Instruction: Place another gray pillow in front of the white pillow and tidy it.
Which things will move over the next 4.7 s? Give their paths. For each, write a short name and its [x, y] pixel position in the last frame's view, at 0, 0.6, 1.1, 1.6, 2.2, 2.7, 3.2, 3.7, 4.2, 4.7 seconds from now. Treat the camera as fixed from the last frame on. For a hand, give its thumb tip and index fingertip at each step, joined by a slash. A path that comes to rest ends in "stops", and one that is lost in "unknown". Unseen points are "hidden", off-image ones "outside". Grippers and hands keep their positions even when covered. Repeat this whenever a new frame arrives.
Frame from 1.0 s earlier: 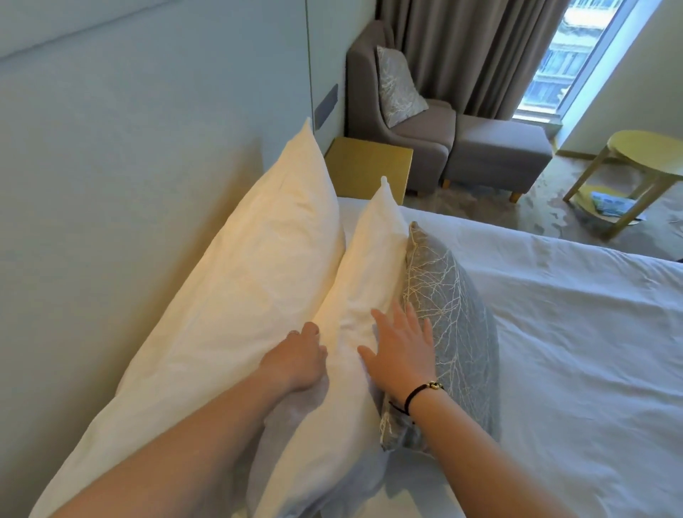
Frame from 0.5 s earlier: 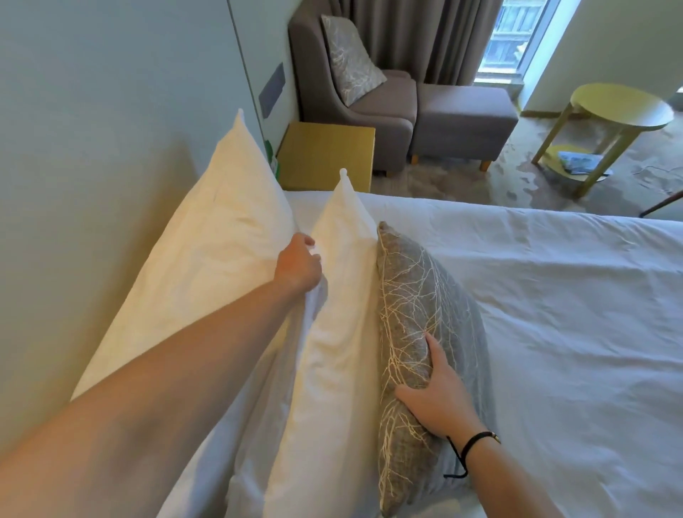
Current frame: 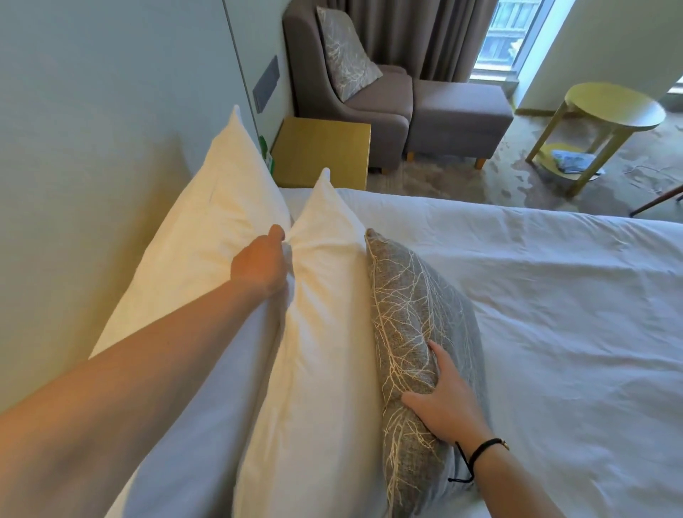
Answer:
gray branch-patterned pillow: [423, 352] [429, 380] [423, 387] [373, 365] [383, 381] stops
smaller white pillow: [320, 368] [304, 337] [304, 337] [304, 337] [296, 364] [294, 364] [301, 363] [301, 384] [301, 379] [304, 377]
left hand: [276, 252]/[280, 241] [411, 379]/[367, 372] [387, 388]/[367, 422] [348, 383]/[326, 406] outside outside outside outside outside/[180, 516] outside
right hand: [404, 397]/[427, 341] [396, 399]/[413, 351] [441, 387]/[455, 373] [390, 359]/[396, 356] [359, 356]/[371, 320] [222, 483]/[238, 472] [225, 473]/[247, 473] [224, 418]/[233, 415] [229, 424]/[233, 427] [234, 427]/[247, 418]

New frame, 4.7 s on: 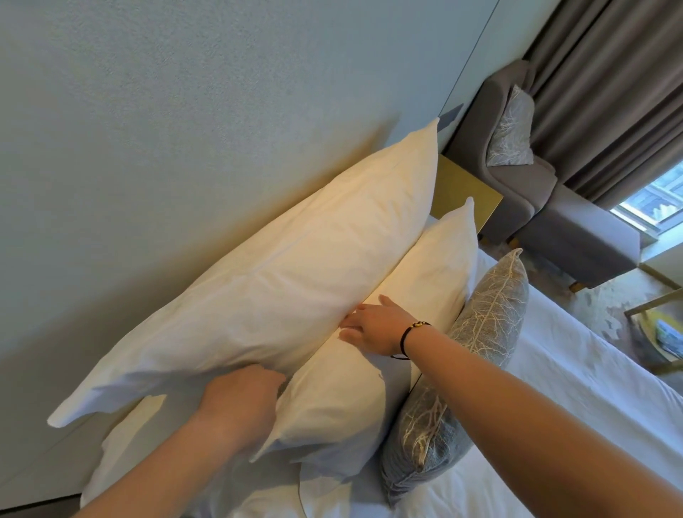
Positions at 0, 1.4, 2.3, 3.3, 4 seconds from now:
gray branch-patterned pillow: [464, 368] [468, 364] [473, 358] [451, 348] [482, 389]
smaller white pillow: [384, 336] [393, 332] [412, 319] [392, 316] [385, 353]
left hand: [276, 399]/[278, 397] [345, 419]/[310, 399] [466, 397]/[420, 392] [345, 393]/[327, 342] [301, 411]/[264, 421]
right hand: [342, 329]/[341, 333] [505, 354]/[482, 362] [479, 376]/[457, 380] [474, 363]/[463, 368] [443, 398]/[476, 384]

